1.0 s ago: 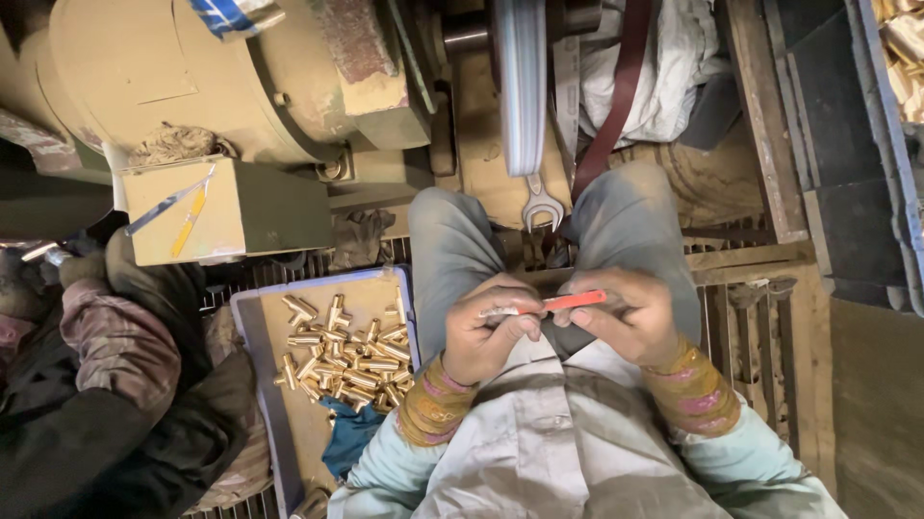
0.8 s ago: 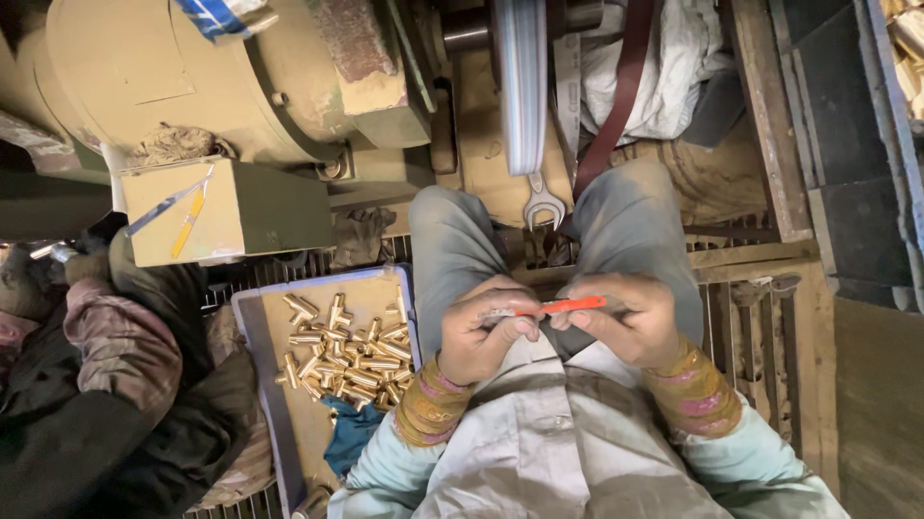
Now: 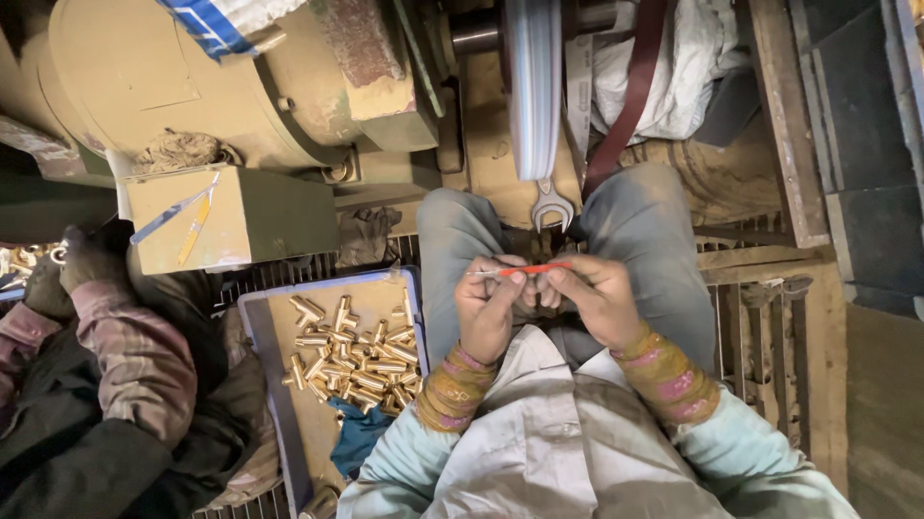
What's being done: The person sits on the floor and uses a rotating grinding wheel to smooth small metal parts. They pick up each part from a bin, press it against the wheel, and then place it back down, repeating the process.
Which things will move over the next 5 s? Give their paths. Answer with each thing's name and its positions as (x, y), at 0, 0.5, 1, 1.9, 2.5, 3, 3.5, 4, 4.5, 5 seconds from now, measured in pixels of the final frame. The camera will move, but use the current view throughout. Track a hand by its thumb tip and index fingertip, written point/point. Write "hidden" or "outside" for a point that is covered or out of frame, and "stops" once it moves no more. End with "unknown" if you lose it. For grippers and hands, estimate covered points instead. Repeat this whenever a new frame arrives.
red-handled thin metal tool: (520, 270) (530, 315) (526, 331) (522, 324) (518, 217) (507, 180) (511, 183) stops
left hand: (516, 275)/(511, 275) (532, 332)/(540, 302) (528, 347)/(544, 318) (531, 327)/(528, 314) (510, 221)/(508, 218) (502, 183)/(500, 183) (502, 182)/(498, 179) (503, 181)/(500, 181) stops
right hand: (554, 273)/(541, 278) (586, 310)/(564, 324) (576, 327)/(565, 346) (571, 314)/(556, 326) (542, 215)/(529, 224) (525, 182)/(516, 185) (524, 183)/(516, 186) (525, 183)/(518, 186) (529, 178)/(519, 183) (532, 175)/(524, 183)

